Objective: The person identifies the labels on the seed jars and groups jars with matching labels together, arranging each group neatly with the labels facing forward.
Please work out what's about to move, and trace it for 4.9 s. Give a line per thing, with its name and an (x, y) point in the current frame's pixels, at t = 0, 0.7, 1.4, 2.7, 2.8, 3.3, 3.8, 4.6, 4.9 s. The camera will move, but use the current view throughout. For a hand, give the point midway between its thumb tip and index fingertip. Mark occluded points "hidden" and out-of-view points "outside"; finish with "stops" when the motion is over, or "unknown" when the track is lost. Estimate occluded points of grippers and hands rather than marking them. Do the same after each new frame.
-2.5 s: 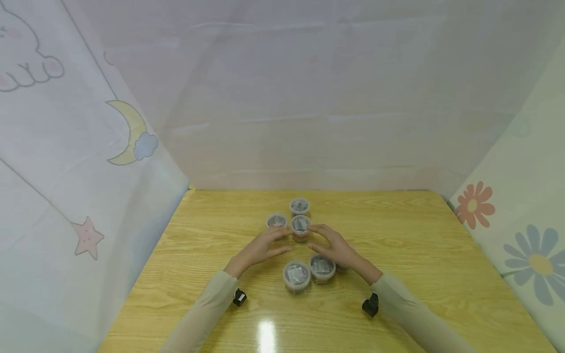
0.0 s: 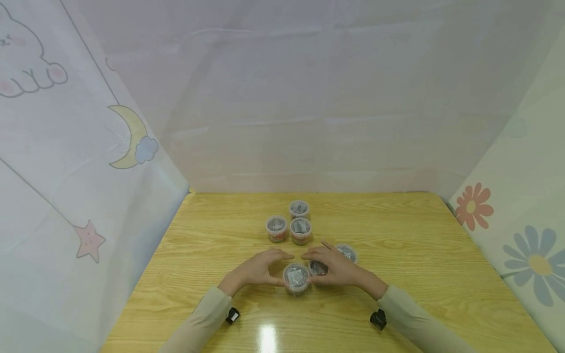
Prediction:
clear seed jar with red label: (297, 279) (296, 279) (296, 276) (296, 269) (296, 269) (296, 264) (296, 261) (296, 255) (296, 252)
left hand: (297, 272) (297, 279) (297, 276) (296, 268) (297, 268) (297, 263) (297, 259) (298, 252) (297, 249)
right hand: (311, 271) (309, 277) (309, 274) (309, 267) (309, 266) (309, 262) (309, 258) (310, 253) (310, 249)

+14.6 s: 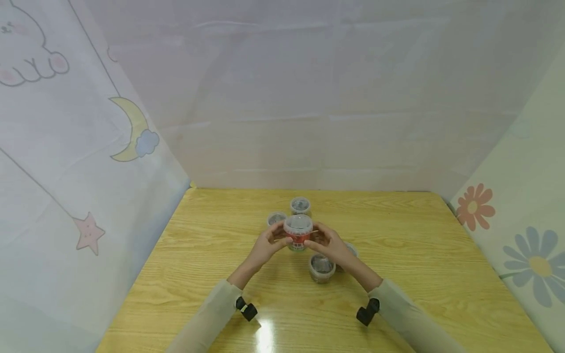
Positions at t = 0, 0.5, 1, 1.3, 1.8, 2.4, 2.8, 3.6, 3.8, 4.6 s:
clear seed jar with red label: (298, 232) (294, 229) (289, 229) (285, 232) (285, 241) (287, 249) stops
left hand: (297, 230) (290, 226) (286, 225) (284, 230) (284, 239) (285, 248) (286, 251) (287, 253) (287, 253) (290, 247)
right hand: (311, 234) (308, 227) (303, 227) (300, 231) (299, 240) (297, 248) (299, 251) stops

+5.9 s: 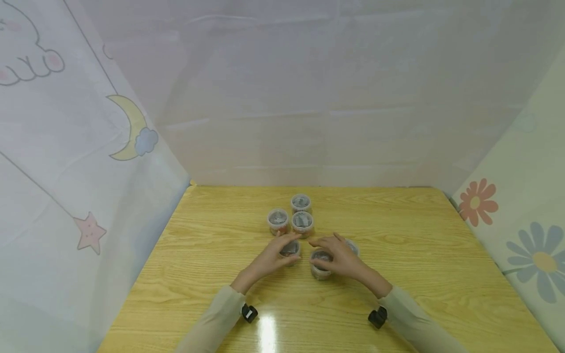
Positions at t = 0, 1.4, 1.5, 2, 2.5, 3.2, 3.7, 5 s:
clear seed jar with red label: (322, 265) (324, 264) (324, 264) (322, 264) (319, 263) (314, 261) (312, 259) (310, 245)
left hand: (306, 248) (316, 258) (317, 259) (318, 261) (317, 260) (314, 260) (312, 261) (309, 242)
right hand: (316, 255) (323, 262) (324, 264) (323, 265) (319, 259) (316, 257) (315, 256) (318, 241)

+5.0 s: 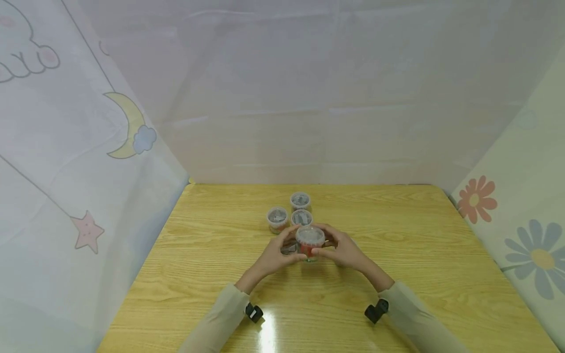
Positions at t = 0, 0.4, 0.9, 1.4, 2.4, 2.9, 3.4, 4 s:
clear seed jar with red label: (310, 243) (309, 242) (308, 241) (307, 240) (308, 235) stops
left hand: (309, 241) (308, 240) (307, 239) (306, 237) (304, 232) stops

